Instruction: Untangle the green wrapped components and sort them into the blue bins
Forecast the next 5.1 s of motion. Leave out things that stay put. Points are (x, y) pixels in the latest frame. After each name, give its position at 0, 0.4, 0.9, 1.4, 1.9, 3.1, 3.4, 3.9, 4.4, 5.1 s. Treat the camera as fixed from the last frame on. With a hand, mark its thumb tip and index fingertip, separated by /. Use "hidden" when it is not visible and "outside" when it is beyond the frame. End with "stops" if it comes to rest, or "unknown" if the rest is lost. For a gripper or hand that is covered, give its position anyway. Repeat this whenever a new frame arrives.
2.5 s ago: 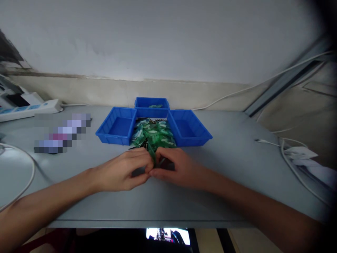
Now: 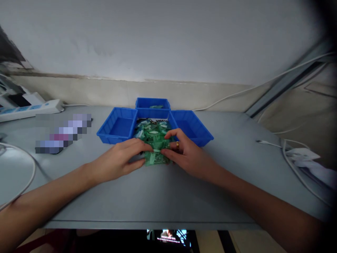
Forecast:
small translucent green plastic packet: (156, 156) (158, 154) (168, 111) (152, 107) stops
small translucent green plastic packet: hidden hidden hidden hidden hidden (153, 156) (157, 165) (157, 165) (158, 172) (157, 168)
left hand: (143, 160)/(152, 153) (144, 155)/(146, 153) (141, 153)/(137, 157) (140, 163)/(136, 165) (142, 160)/(141, 160) (147, 162)/(143, 165) (148, 171)/(142, 169) (150, 173)/(145, 167) (149, 174)/(142, 174) (149, 171)/(140, 173)
right hand: (163, 151)/(165, 142) (169, 150)/(158, 154) (173, 113)/(175, 115) (154, 111)/(153, 106) (158, 147)/(155, 139) (156, 157)/(152, 155) (157, 170)/(151, 164) (161, 170)/(154, 167) (181, 194)/(179, 177) (159, 177)/(154, 172)

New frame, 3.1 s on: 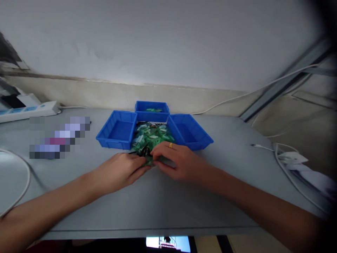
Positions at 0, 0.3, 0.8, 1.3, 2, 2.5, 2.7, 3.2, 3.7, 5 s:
small translucent green plastic packet: (154, 161) (158, 171) (158, 171) (159, 178) (158, 174) (155, 174) (155, 173) (156, 171) stops
left hand: (148, 168)/(144, 171) (149, 177)/(143, 175) (151, 179)/(146, 172) (151, 180)/(143, 180) (151, 177)/(141, 179) (151, 178)/(140, 178) (150, 176)/(142, 176) (150, 175)/(141, 175) (151, 176)/(141, 175) (151, 175)/(143, 177)
right hand: (158, 163)/(154, 161) (158, 176)/(152, 169) (162, 176)/(155, 172) (185, 202)/(182, 184) (161, 183)/(156, 177) (158, 178)/(170, 182) (158, 175)/(169, 179) (158, 174)/(170, 180) (158, 174)/(170, 180) (161, 169)/(176, 175)

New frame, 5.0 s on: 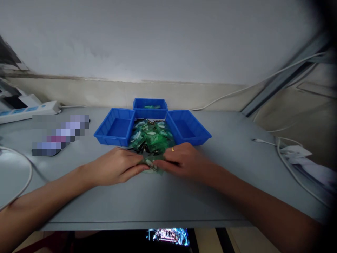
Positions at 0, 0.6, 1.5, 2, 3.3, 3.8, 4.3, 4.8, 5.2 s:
left hand: (146, 169)/(139, 171) (146, 170)/(139, 171) (145, 172)/(138, 173) (144, 169)/(135, 171) (147, 172)/(139, 171) (145, 172)/(137, 169) (145, 171)/(141, 169) (146, 172)/(151, 159) (145, 169)/(142, 166)
right hand: (156, 163)/(172, 168) (179, 158)/(177, 167) (170, 161)/(170, 170) (170, 162)/(166, 171) (155, 169)/(151, 166) (155, 166)/(151, 166) (155, 171)/(153, 164) (156, 172)/(153, 163) (155, 172)/(152, 159)

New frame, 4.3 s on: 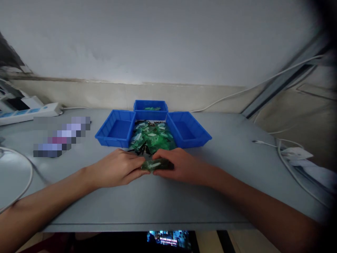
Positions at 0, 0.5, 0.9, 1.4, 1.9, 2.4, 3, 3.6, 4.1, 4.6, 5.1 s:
left hand: (146, 173)/(142, 170) (147, 174)/(152, 161) (146, 171)/(143, 167) (146, 169)/(144, 168) (146, 170)/(140, 171) (145, 171)/(140, 171) (144, 168)/(140, 168) (145, 172)/(139, 173) stops
right hand: (156, 173)/(154, 165) (156, 174)/(153, 165) (156, 173)/(153, 161) (156, 169)/(153, 162) (161, 171)/(151, 164) (160, 171)/(151, 166) (161, 164)/(158, 166) (160, 175)/(157, 174) (159, 174)/(156, 175) (155, 174)/(150, 164) (156, 174)/(150, 164)

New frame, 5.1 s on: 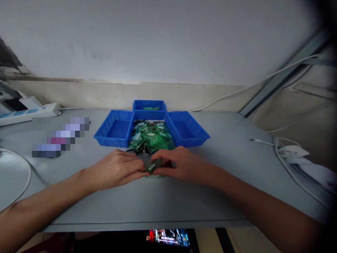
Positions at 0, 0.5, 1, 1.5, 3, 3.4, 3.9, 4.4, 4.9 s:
small translucent green plastic packet: (154, 167) (153, 168) (151, 166) (150, 164) (152, 161) (151, 161) (150, 163) stops
left hand: (146, 174)/(138, 174) (146, 175)/(140, 173) (142, 173)/(138, 173) (135, 171)/(137, 170) (140, 164)/(133, 167) (140, 165)/(132, 168) (142, 168)/(137, 169) (144, 168)/(137, 170) (144, 171)/(138, 171)
right hand: (155, 173)/(149, 164) (155, 174)/(148, 165) (155, 170)/(150, 162) (154, 168)/(151, 157) (158, 171)/(149, 157) (160, 166)/(157, 166) (158, 166)/(156, 168) stops

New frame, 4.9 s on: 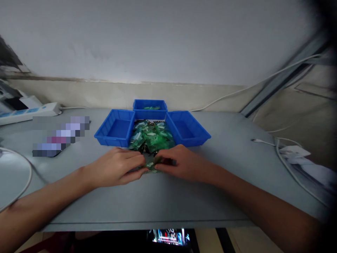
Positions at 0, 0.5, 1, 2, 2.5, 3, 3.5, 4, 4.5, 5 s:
left hand: (145, 171)/(138, 171) (146, 171)/(136, 172) (145, 173)/(136, 173) (145, 178)/(137, 174) (146, 176)/(138, 171) (145, 176)/(139, 171) (145, 176)/(137, 172) (135, 173)/(134, 175) (138, 173)/(134, 174) (139, 172)/(135, 173)
right hand: (158, 167)/(158, 169) (157, 168)/(159, 170) (159, 172)/(160, 173) (158, 171)/(166, 172) (158, 168)/(164, 170) stops

